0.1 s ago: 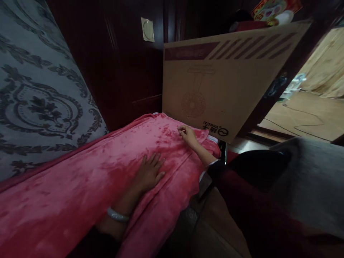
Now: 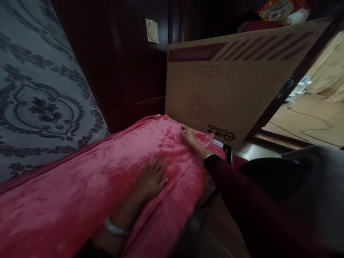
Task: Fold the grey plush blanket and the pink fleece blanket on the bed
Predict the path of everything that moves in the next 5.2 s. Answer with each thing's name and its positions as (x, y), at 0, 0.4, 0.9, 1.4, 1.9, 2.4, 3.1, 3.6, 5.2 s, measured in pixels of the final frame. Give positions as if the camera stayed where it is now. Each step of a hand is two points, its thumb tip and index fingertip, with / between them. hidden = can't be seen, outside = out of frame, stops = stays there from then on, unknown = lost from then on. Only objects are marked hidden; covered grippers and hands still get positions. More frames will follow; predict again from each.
pink fleece blanket: (89, 185) (91, 187) (88, 192) (83, 194) (83, 194) (83, 194) (83, 194) (83, 194) (103, 205)
left hand: (166, 179)/(167, 165) (168, 181)/(170, 165) (169, 184)/(171, 165) (169, 185)/(171, 165) (168, 183)/(173, 167) (167, 179)/(172, 166) (169, 194)/(172, 176) (133, 232)/(144, 210) unknown
right hand: (182, 131)/(179, 127) (177, 126)/(178, 123) (174, 121)/(175, 120) (163, 127)/(164, 123) (164, 133)/(163, 129) (185, 141)/(185, 136) (180, 146)/(180, 140) (173, 177)/(170, 164) (169, 207)/(161, 191)

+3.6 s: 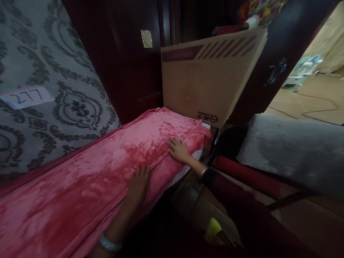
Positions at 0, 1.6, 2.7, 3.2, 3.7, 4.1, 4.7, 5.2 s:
pink fleece blanket: (105, 168) (120, 172) (115, 177) (127, 170) (132, 163) (135, 162) (134, 160) (139, 158)
left hand: (143, 177)/(149, 168) outside unknown
right hand: (167, 149)/(166, 142) (164, 164)/(160, 158) unknown

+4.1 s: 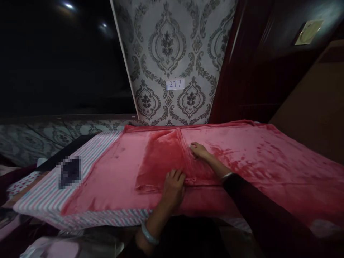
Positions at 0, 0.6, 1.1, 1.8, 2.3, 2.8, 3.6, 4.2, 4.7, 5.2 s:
pink fleece blanket: (215, 156) (215, 154) (217, 155) (219, 158) (218, 161) (220, 159) (220, 158) (220, 157) (222, 151) (223, 153)
left hand: (180, 183)/(186, 177) (193, 183)/(199, 176) (174, 133)/(176, 131) (182, 132)/(181, 131) (184, 130)/(183, 129) (186, 131)/(185, 132) unknown
right hand: (188, 147)/(187, 145) (188, 145)/(188, 140) (187, 148)/(187, 137) (187, 149)/(186, 137) (194, 167)/(196, 152) (189, 166)/(188, 151) (181, 150)/(180, 141) (177, 142)/(179, 136) (184, 133)/(185, 127) (185, 134)/(186, 129)

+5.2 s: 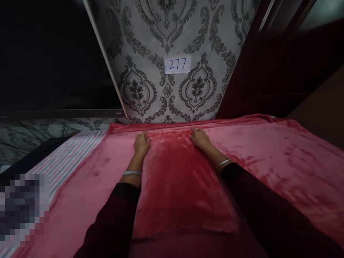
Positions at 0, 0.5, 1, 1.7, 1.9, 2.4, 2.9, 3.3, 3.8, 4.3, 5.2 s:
pink fleece blanket: (242, 161) (243, 160) (243, 160) (243, 160) (243, 160) (250, 160) (249, 161) (246, 161) (244, 159) (245, 162) (255, 171)
left hand: (148, 137)/(146, 130) (166, 143)/(162, 135) (167, 159)/(164, 148) (167, 211)/(166, 188) (170, 222)/(168, 196) (213, 214)/(212, 202) (222, 207)/(222, 202) (223, 220)/(222, 211) (220, 204)/(221, 203) (226, 209)/(225, 202) (185, 220)/(181, 193)

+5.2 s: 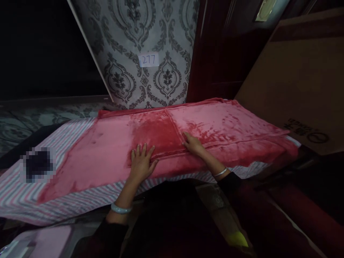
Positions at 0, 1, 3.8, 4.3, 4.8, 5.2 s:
pink fleece blanket: (195, 128) (195, 128) hidden (179, 135) (178, 132) (180, 134)
left hand: (156, 159)/(154, 147) (143, 165)/(138, 154) unknown

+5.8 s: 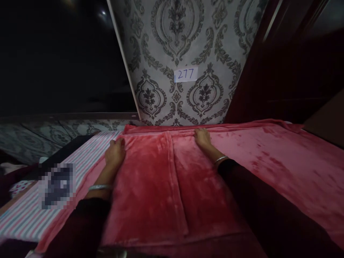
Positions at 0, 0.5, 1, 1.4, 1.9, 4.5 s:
pink fleece blanket: (231, 161) (220, 164) (218, 169) (217, 172) (222, 178) hidden
left hand: (124, 146)/(124, 142) (124, 148)/(123, 143) (128, 149)/(127, 144) (129, 148)/(127, 144) (136, 180)/(137, 164) (217, 169)/(217, 157)
right hand: (195, 136)/(192, 136) (168, 137)/(167, 130) (164, 143)/(164, 140) (157, 153)/(164, 143) (160, 189)/(159, 171) unknown

